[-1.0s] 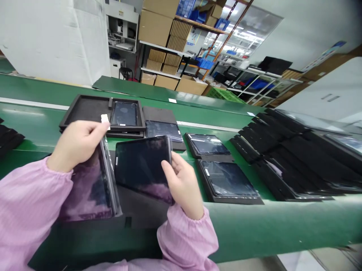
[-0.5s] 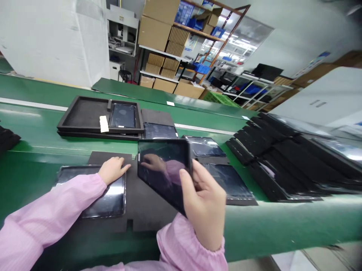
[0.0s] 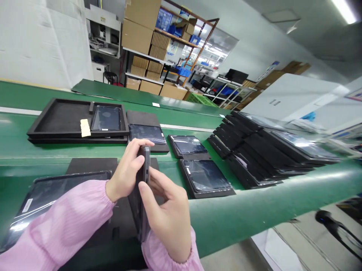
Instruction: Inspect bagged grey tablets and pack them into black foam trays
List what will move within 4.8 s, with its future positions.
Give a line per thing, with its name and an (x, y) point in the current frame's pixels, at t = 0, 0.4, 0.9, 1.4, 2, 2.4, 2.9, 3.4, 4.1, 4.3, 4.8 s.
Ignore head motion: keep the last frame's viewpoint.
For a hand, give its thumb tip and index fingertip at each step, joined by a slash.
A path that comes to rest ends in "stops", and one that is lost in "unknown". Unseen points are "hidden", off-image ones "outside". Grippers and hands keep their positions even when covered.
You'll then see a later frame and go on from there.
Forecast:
bagged grey tablet: (141, 194) (145, 191) (152, 194) (154, 193) (151, 178) (151, 182) (143, 181) (155, 177) (156, 169) (154, 165) (149, 177)
left hand: (143, 155)/(153, 146) (150, 170)/(155, 143) (154, 183)/(156, 157) (160, 179)/(161, 157) (149, 151)/(154, 146) (156, 158)/(154, 148) (145, 150)/(150, 144) (155, 152)/(158, 142) (159, 151)/(158, 140) (161, 151)/(157, 140) (155, 150)/(156, 139)
right hand: (141, 182)/(136, 163) (153, 174)/(142, 164) (153, 177)/(150, 163) (158, 173)/(157, 155) (158, 162)/(153, 144) (152, 163)/(151, 147) (145, 165)/(147, 142) (161, 165)/(154, 143) (168, 157)/(153, 141) (168, 154)/(155, 149) (157, 159)/(152, 144)

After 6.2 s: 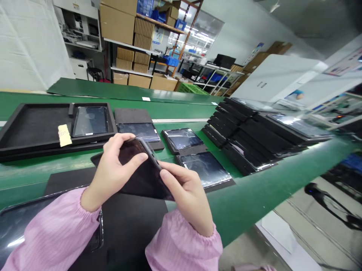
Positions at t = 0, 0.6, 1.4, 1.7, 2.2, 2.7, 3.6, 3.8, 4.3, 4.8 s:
bagged grey tablet: (139, 173) (140, 164) (148, 178) (148, 182) (149, 186) (151, 185) (154, 191) (159, 191) (145, 193) (147, 188)
left hand: (143, 153)/(135, 140) (136, 144)/(127, 145) (147, 155)/(141, 143) (147, 160)/(152, 154) (147, 162)/(155, 161) (147, 163)/(154, 159) (150, 169)/(158, 169) (154, 172)/(152, 157) (152, 161)/(152, 144) (156, 165)/(158, 145)
right hand: (158, 168)/(147, 160) (160, 152)/(157, 151) (165, 163)/(161, 158) (162, 164)/(157, 157) (162, 168)/(159, 162) (162, 168)/(165, 166) (169, 177)/(165, 177) (170, 181)/(173, 175) (163, 179)/(157, 169) (167, 173)/(160, 171)

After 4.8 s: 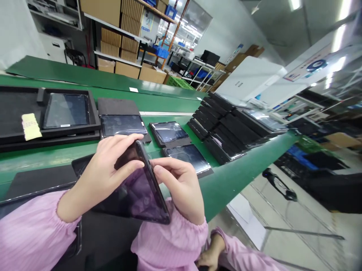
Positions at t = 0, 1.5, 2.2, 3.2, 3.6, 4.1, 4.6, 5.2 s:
bagged grey tablet: (129, 184) (115, 221) (118, 206) (124, 208) (121, 196) (111, 183) (118, 174) (123, 192)
left hand: (139, 159)/(142, 137) (128, 204)/(129, 154) (137, 198)/(127, 143) (140, 191)/(129, 145) (142, 188)/(127, 139) (149, 178)/(129, 133) (150, 170)/(131, 129) (147, 183)/(137, 135)
right hand: (151, 167)/(144, 164) (121, 202)/(117, 160) (135, 186)/(122, 156) (136, 188)/(123, 151) (146, 183)/(126, 147) (151, 167)/(130, 144) (149, 151)/(132, 134) (149, 156)/(139, 140)

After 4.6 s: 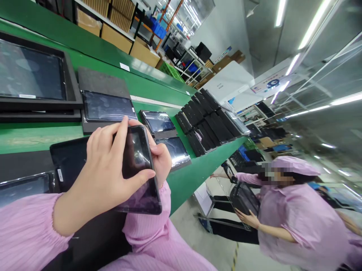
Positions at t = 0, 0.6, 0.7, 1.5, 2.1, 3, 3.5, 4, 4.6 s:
bagged grey tablet: (110, 172) (119, 196) (118, 198) (108, 227) (111, 225) (130, 219) (86, 226) outside outside
left hand: (147, 165)/(130, 116) (145, 182)/(140, 125) (145, 183)/(141, 127) (136, 204)/(148, 139) (135, 233)/(154, 150) (124, 211)/(120, 157) (45, 250)/(63, 224) outside outside
right hand: (151, 146)/(131, 122) (153, 153)/(141, 131) (152, 154)/(141, 133) (150, 176)/(146, 145) (151, 217)/(152, 162) (169, 171)/(172, 164) (145, 206)/(153, 193) outside/(7, 94) outside

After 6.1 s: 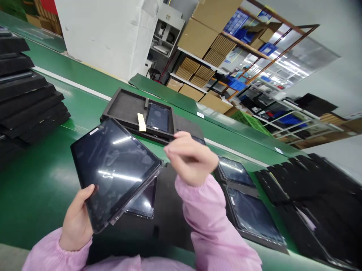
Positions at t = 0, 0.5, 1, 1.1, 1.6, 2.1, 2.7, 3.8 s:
bagged grey tablet: (113, 172) (113, 178) (119, 183) (117, 181) (107, 175) (105, 169) (126, 184) (124, 180)
left hand: (96, 186)/(94, 185) (103, 212)/(98, 191) (103, 214)/(102, 203) (104, 215)/(102, 203) (108, 221)/(100, 216) (110, 218)/(102, 214) (118, 219)/(117, 216) (129, 227)/(119, 204)
right hand: (165, 147)/(163, 150) (181, 211)/(178, 217) (189, 226)/(185, 226) (192, 221)/(189, 225) (195, 220)/(204, 228) (191, 213)/(196, 227) (204, 212)/(197, 215) (200, 207)/(204, 217)

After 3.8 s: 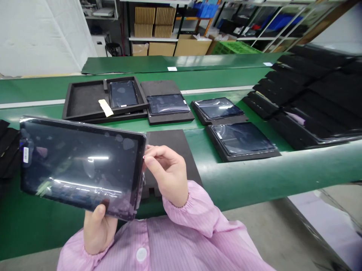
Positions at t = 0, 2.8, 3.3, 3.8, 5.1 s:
bagged grey tablet: (84, 167) hidden (90, 102) stops
bagged grey tablet: (115, 171) (115, 171) (115, 171) (115, 171) (123, 160)
bagged grey tablet: (168, 105) (168, 105) (168, 106) (168, 108) (162, 160)
right hand: (142, 156)/(146, 162) (183, 116)/(187, 111) (179, 108)/(185, 105) (182, 102)/(185, 102) (166, 170)/(166, 164)

